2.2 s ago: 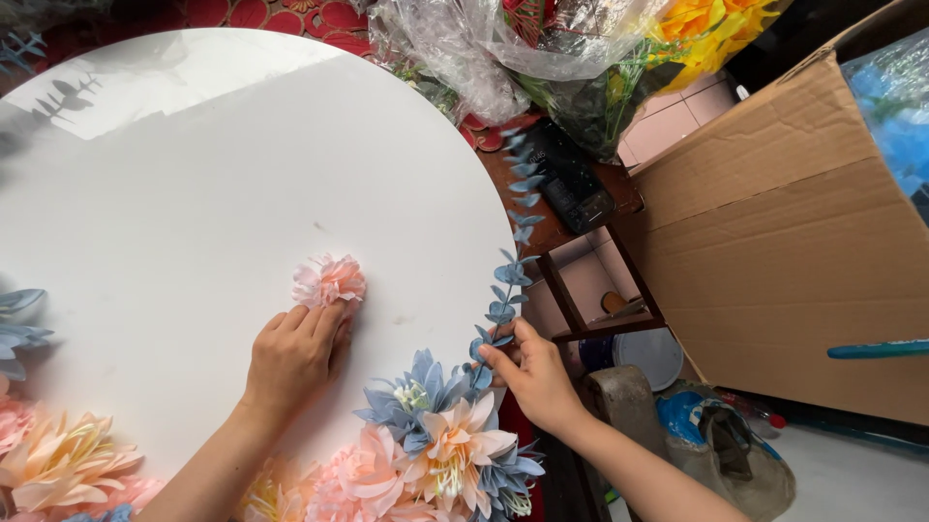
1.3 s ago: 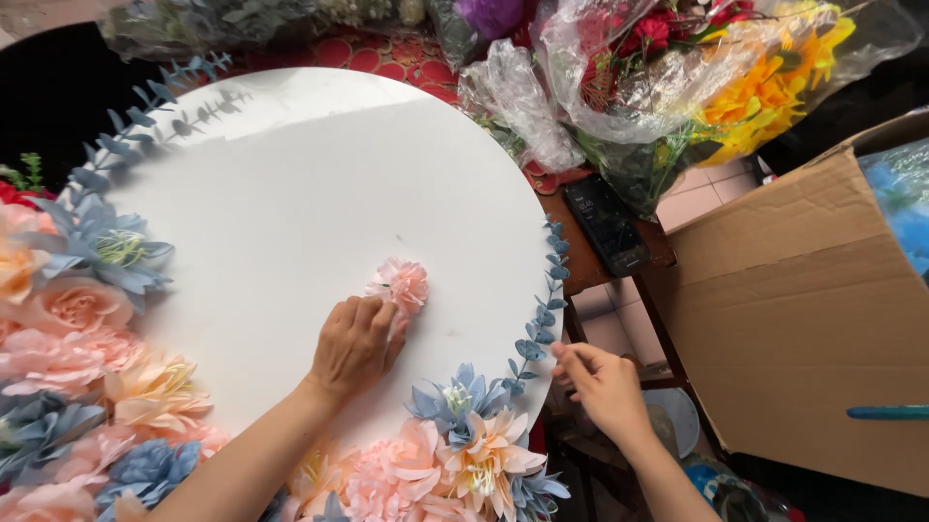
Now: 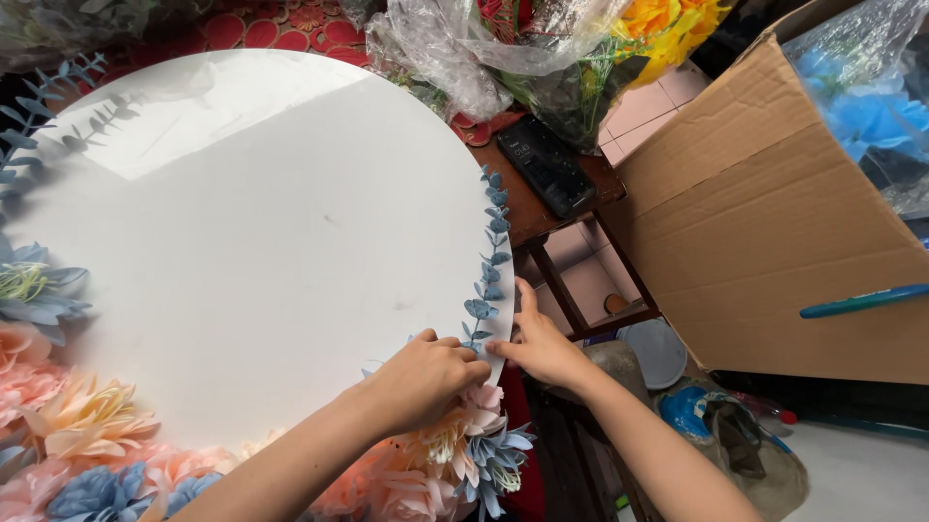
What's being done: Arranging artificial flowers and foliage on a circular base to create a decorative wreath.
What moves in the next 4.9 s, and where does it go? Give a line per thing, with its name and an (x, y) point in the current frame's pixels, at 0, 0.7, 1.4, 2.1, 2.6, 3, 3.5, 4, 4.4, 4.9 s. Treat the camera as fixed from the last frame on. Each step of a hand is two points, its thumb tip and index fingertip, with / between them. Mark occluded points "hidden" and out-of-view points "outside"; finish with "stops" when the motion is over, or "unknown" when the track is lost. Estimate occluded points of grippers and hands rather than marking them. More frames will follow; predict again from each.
small pink artificial flower: (482, 399) (495, 332) (495, 370) (489, 400) (487, 389) (500, 381) (492, 390) (491, 381) (494, 367) (490, 374)
left hand: (459, 385)/(467, 383) (460, 347)/(476, 328) (463, 377)/(468, 372) (463, 400)/(462, 400) (464, 389)/(458, 392) (499, 384)/(468, 385) (469, 386)/(457, 396) (460, 380)/(462, 387) (472, 361)/(465, 368) (482, 382)/(475, 366)
right hand: (486, 344)/(515, 277) (487, 395)/(488, 384) (518, 502)/(464, 446) (516, 435)/(510, 425) (491, 355)/(515, 349) (493, 354)/(502, 324) (493, 348)/(501, 316) (493, 339)/(501, 309) (491, 335)/(498, 302) (491, 336)/(502, 300)

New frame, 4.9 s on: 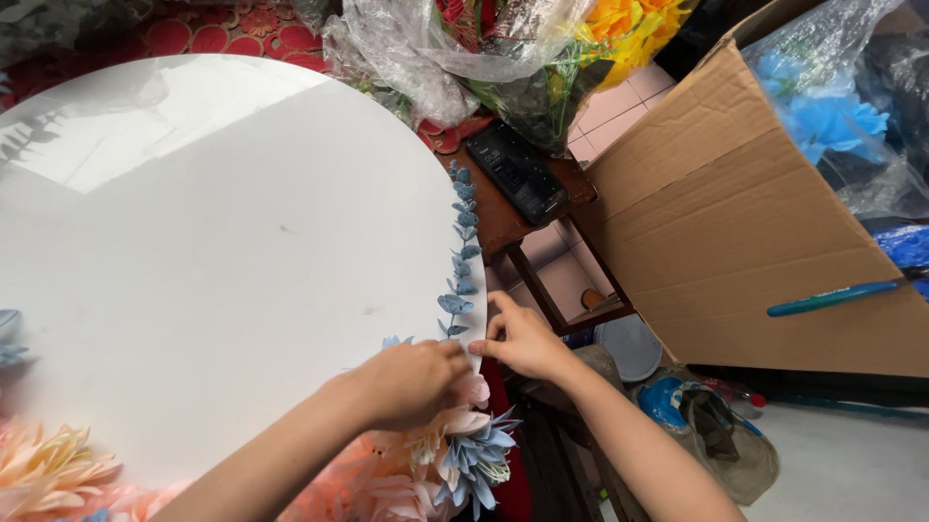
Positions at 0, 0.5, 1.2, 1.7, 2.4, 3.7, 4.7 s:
peach artificial lily: (440, 434) (440, 434) (440, 434) (440, 434) (440, 434) (422, 426) (409, 448)
left hand: (465, 399)/(457, 382) (427, 427)/(433, 425) (444, 435)/(437, 419) (440, 459)/(437, 443) (391, 446)/(423, 358) (428, 461)/(415, 356) (426, 453)/(425, 443)
right hand: (473, 349)/(482, 311) (464, 367)/(478, 376) (487, 383)/(480, 386) (478, 379)/(475, 379) (463, 397)/(460, 398) (455, 376)/(472, 395) (447, 437)/(422, 382)

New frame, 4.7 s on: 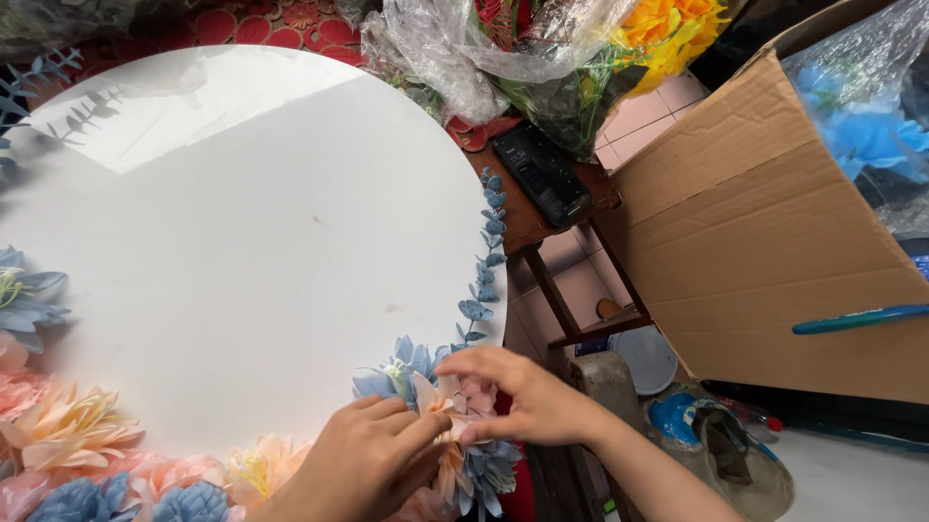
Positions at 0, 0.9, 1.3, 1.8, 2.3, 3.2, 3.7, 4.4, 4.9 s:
small pink artificial flower: (476, 393) (482, 385) (472, 381) (473, 379) (474, 387) (476, 400) (482, 393) (484, 373) (479, 379)
peach artificial lily: (441, 418) (450, 425) (445, 425) (437, 423) (425, 430) (243, 436) (285, 406) (298, 396) (298, 396)
left hand: (440, 440)/(439, 430) (420, 463)/(402, 473) (454, 500)/(451, 446) (418, 460)/(392, 458) (358, 456)/(357, 433) (266, 435)/(242, 419) (280, 427)/(267, 382) (404, 434)/(390, 417) (436, 455)/(420, 419)
right hand: (461, 427)/(439, 372) (481, 374)/(470, 364) (474, 417)/(468, 406) (455, 442)/(467, 419) (434, 433)/(435, 416) (489, 411)/(455, 397) (483, 392)/(484, 374) (498, 385)/(491, 386) (500, 388)/(490, 395)

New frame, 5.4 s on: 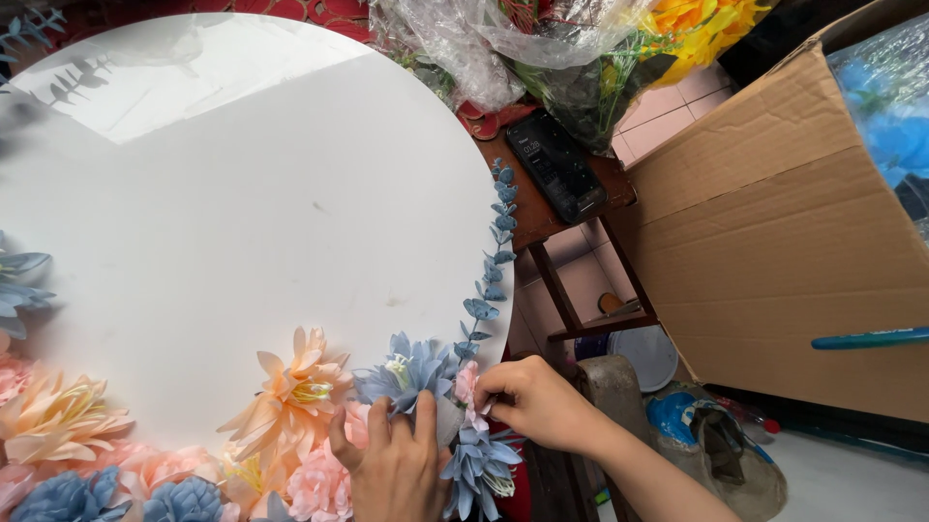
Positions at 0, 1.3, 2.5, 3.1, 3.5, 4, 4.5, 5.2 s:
small pink artificial flower: (470, 390) (493, 378) (498, 435) (477, 452) (485, 447) (493, 444) (491, 443) (490, 431)
left hand: (438, 453)/(422, 395) (441, 454)/(421, 399) (455, 423)/(456, 425) (419, 460)/(435, 433) (423, 427)/(434, 432) (434, 421)/(439, 425) (433, 421)/(438, 425) (425, 414)/(418, 370)
right hand: (486, 406)/(481, 412) (498, 384)/(485, 377) (482, 427)/(506, 424) (480, 433)/(492, 457) (484, 434)/(504, 450) (488, 430)/(510, 447) (487, 427)/(510, 445) (499, 407)/(496, 404)

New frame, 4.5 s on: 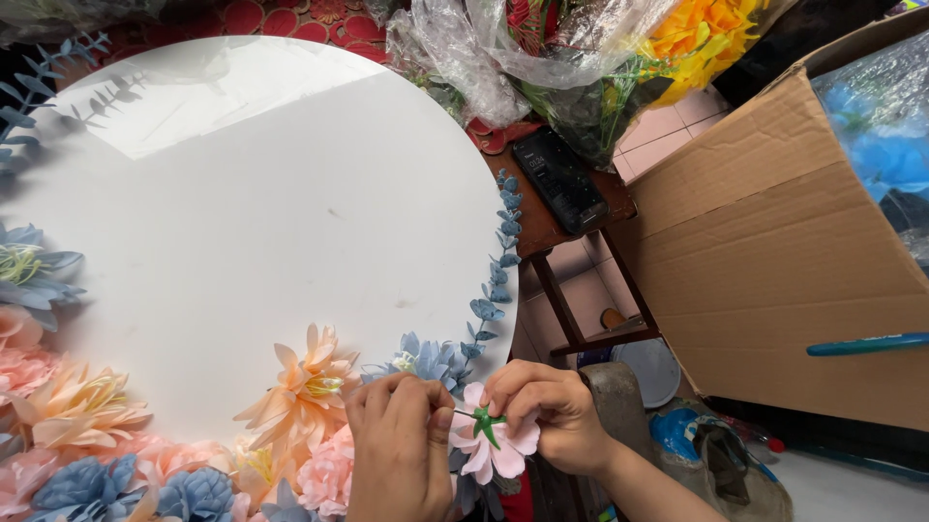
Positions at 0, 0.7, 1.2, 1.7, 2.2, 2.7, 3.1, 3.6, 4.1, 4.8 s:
small pink artificial flower: (493, 434) (493, 423) (498, 388) (488, 387) (482, 390) (480, 392) (483, 396) (517, 368) (496, 396) (504, 379)
left hand: (439, 410)/(444, 416) (431, 405)/(424, 365) (446, 463)/(416, 411) (429, 468)/(426, 388) (433, 469)/(430, 384) (444, 467)/(429, 379) (446, 468)/(430, 375) (473, 434)/(432, 371) (457, 403)/(456, 407) (450, 399)/(449, 402)
right hand: (490, 418)/(512, 435) (502, 401)/(498, 397) (504, 385)/(500, 351) (492, 378)/(501, 348) (487, 381)/(496, 349) (485, 385)/(494, 351) (484, 396)/(495, 350) (510, 374)/(522, 329) (488, 390)/(503, 350) (495, 380)/(505, 339)

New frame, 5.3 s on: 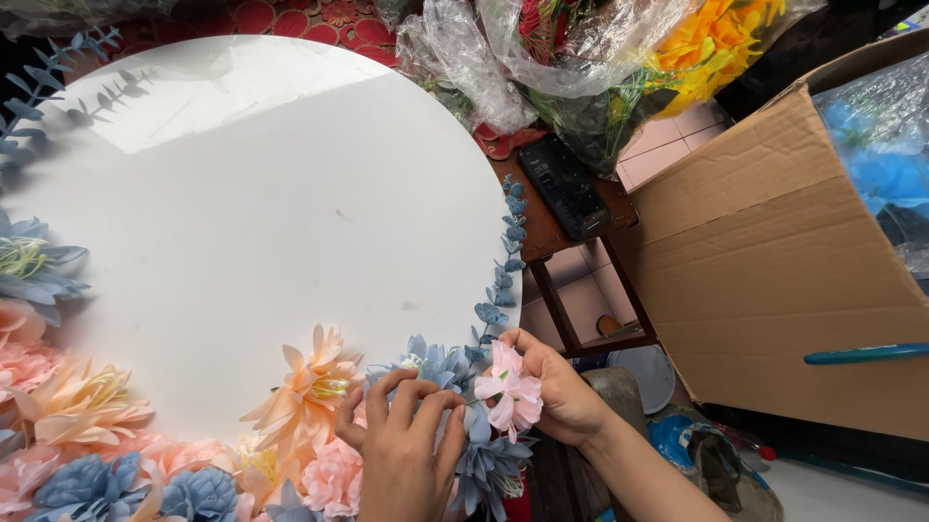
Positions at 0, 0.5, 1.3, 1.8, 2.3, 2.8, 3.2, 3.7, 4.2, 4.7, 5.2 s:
small pink artificial flower: (508, 390) (502, 394) (499, 391) (509, 378) (495, 385) (491, 389) (486, 392) stops
peach artificial lily: (309, 390) (309, 390) (309, 390) (309, 390) (309, 390) (309, 390) (309, 390) (309, 390) (309, 390) (317, 372) (334, 427)
left hand: (459, 405)/(459, 409) (456, 404)/(458, 410) (454, 401)/(459, 403) (464, 413)/(437, 374) (431, 438)/(438, 381) (430, 434)/(439, 383) (432, 434)/(440, 382) (430, 435)/(441, 383) (349, 403)/(320, 354) (308, 385)/(296, 367) (354, 447)/(331, 374)
right hand: (497, 394)/(504, 351) (493, 399)/(504, 353) (489, 395)/(505, 355) (503, 376)/(515, 345) (496, 379)/(506, 351) (494, 384)/(501, 355) (484, 384)/(496, 357) (473, 392)/(489, 351) (521, 342)/(521, 341) (508, 364)/(519, 378) (517, 345)/(515, 340)

